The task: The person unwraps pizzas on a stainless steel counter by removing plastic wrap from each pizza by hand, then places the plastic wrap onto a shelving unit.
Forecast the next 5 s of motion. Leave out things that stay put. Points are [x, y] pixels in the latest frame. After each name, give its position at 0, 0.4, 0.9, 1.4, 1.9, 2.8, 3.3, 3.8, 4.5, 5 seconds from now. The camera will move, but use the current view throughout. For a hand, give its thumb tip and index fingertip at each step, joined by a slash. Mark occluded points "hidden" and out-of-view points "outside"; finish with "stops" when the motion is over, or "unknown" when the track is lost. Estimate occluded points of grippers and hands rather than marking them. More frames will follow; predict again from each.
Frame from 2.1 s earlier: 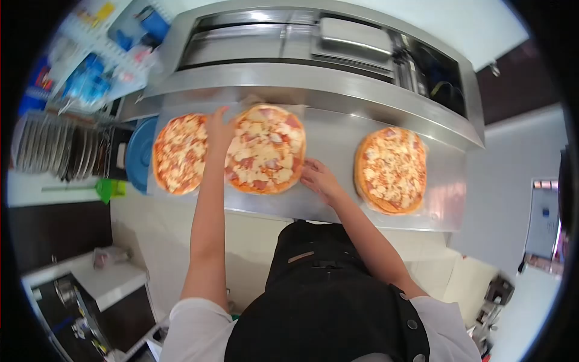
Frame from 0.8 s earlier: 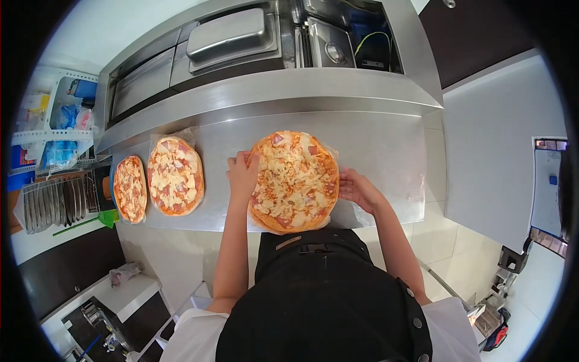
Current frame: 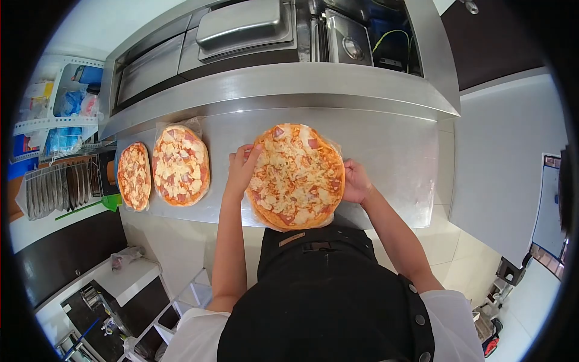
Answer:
pizza with finely shredded cheese: [295, 176] [294, 178] [306, 174] [275, 176] [215, 180] [273, 160] [279, 164] stops
pizza with ham and cheese chunks: hidden hidden hidden [337, 171] [324, 173] [386, 171] [380, 163] stops
clear plastic wrap: hidden hidden hidden hidden [326, 174] [387, 171] [380, 162] stops
right hand: [343, 157]/[319, 166] [316, 152]/[299, 160] [343, 149]/[320, 148] [351, 139]/[343, 134] [357, 170]/[361, 167] [414, 197]/[407, 195] [338, 217]/[334, 212] [277, 168]/[284, 146] [337, 158]/[350, 136] [386, 160]/[401, 145]

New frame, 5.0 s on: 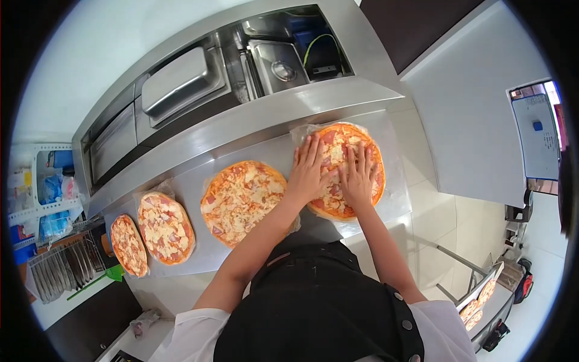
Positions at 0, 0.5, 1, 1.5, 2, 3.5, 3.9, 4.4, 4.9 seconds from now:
pizza with ham and cheese chunks: [342, 170] [340, 175] [355, 180] [358, 177] [363, 180] [374, 184] [375, 184] [372, 182] [366, 190]
clear plastic wrap: [340, 168] [340, 173] [354, 178] [358, 175] [362, 181] [373, 189] [377, 189] [378, 192] [366, 194]
left hand: [332, 169]/[323, 142] [306, 139]/[308, 138] [308, 175]/[292, 162] [332, 215]/[336, 214] [334, 224]/[339, 225] [353, 203]/[341, 200] [344, 198]/[344, 197] [363, 212]/[359, 211] [333, 220]/[336, 220]
right hand: [342, 168]/[352, 148] [366, 137]/[365, 137] [410, 144]/[405, 143] [398, 201]/[389, 199] [384, 208]/[376, 205] [398, 189]/[398, 190] [410, 166]/[411, 166] [414, 175]/[413, 177] [393, 215]/[396, 215]

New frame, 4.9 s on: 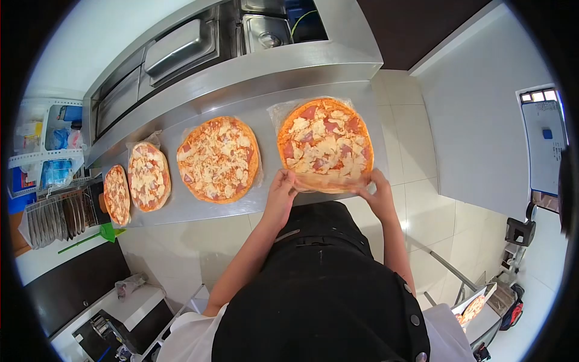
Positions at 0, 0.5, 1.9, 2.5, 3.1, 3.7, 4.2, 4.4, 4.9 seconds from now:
pizza with ham and cheese chunks: [325, 145] [326, 140] [320, 128] [323, 125] [327, 125] [331, 126] [335, 125] [335, 122] [340, 122]
clear plastic wrap: [324, 149] [325, 147] [323, 137] [327, 135] [333, 134] [336, 130] [342, 129] [342, 123] [354, 122]
left hand: [287, 173]/[292, 174] [291, 173]/[299, 173] [318, 153]/[314, 153] [324, 152]/[324, 152] [323, 148]/[322, 152] [318, 142]/[321, 148] [346, 145]/[341, 140] [359, 142]/[352, 137] [354, 121]/[351, 125]
right hand: [360, 180]/[363, 182] [371, 171]/[370, 169] [370, 135]/[366, 131] [347, 169]/[342, 168] [341, 166]/[336, 157] [346, 170]/[343, 153] [354, 167]/[348, 150] [367, 153]/[352, 142] [377, 134]/[350, 121]

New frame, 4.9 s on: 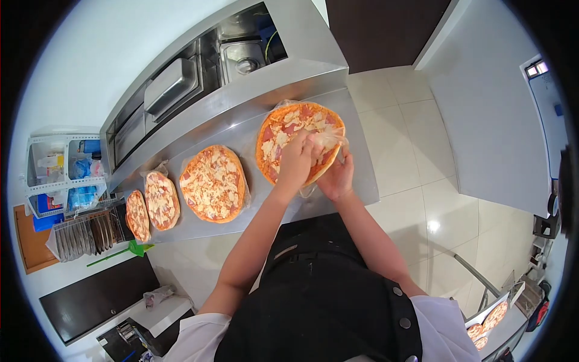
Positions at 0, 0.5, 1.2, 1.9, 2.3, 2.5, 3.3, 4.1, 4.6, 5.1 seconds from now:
pizza with ham and cheese chunks: [299, 143] [300, 147] [298, 152] [301, 152] [301, 150] [300, 148] [284, 155] [279, 151] [276, 151] [271, 153]
clear plastic wrap: [309, 141] [305, 149] [309, 152] [312, 154] [313, 157] [313, 155] [288, 153] [283, 151] [283, 153] [277, 158]
left hand: [312, 140]/[312, 143] [307, 136]/[304, 140] [297, 158]/[291, 157] [327, 153]/[329, 146] [350, 148]/[347, 149] [358, 144]/[349, 143] [282, 128]/[278, 126] [282, 187]/[290, 187] [275, 191]/[279, 189] [269, 192]/[274, 190]
right hand: [348, 146]/[320, 137] [335, 157]/[322, 145] [320, 184]/[316, 191] [331, 183]/[331, 168] [329, 183]/[328, 167] [328, 182]/[326, 169] [317, 179]/[315, 168] [313, 170]/[312, 163] [308, 171]/[305, 168] [295, 179]/[292, 186]

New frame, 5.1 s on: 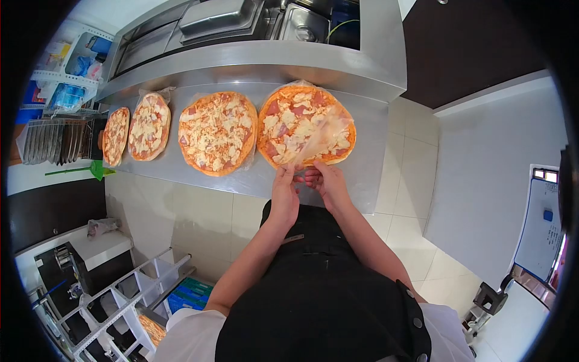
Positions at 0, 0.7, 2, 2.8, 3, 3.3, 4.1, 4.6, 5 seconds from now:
pizza with ham and cheese chunks: [307, 128] [309, 128] [304, 130] [314, 126] [315, 126] [313, 132] [303, 138] [304, 143] [305, 147]
clear plastic wrap: [310, 135] [307, 132] [305, 130] [317, 124] [318, 122] [312, 125] [300, 122] [295, 121] [288, 126]
left hand: [288, 165]/[293, 164] [269, 156]/[271, 157] [273, 142]/[272, 145] [337, 86]/[330, 96] [335, 84]/[334, 95] [339, 101]/[332, 111] [316, 85]/[309, 95] [294, 72]/[292, 84] [290, 72]/[287, 85]
right hand: [316, 163]/[309, 168] [339, 154]/[330, 160] [340, 169]/[330, 168] [362, 110]/[358, 112] [362, 119]/[360, 120] [356, 131]/[352, 135] [340, 147]/[343, 150] [347, 163]/[348, 167] [347, 166]/[346, 168]

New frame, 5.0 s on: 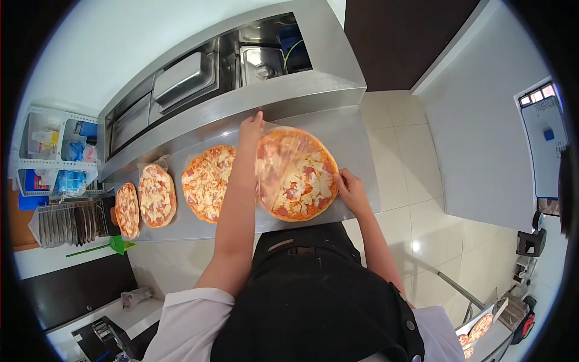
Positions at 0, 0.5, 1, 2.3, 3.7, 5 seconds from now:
pizza with ham and cheese chunks: [295, 174] [295, 176] [300, 173] [297, 169] [317, 183] [308, 170]
clear plastic wrap: [276, 160] [280, 164] [284, 160] [280, 161] [263, 150] [213, 145]
left hand: [261, 113]/[263, 124] [268, 178]/[265, 184] [271, 173]/[271, 180] [267, 170]/[278, 179] [235, 116]/[236, 126] [191, 136]/[198, 140]
right hand: [337, 178]/[338, 180] [346, 183]/[335, 181] [349, 176]/[341, 174] [313, 196]/[306, 203] [332, 135]/[335, 142] [355, 127]/[357, 125]

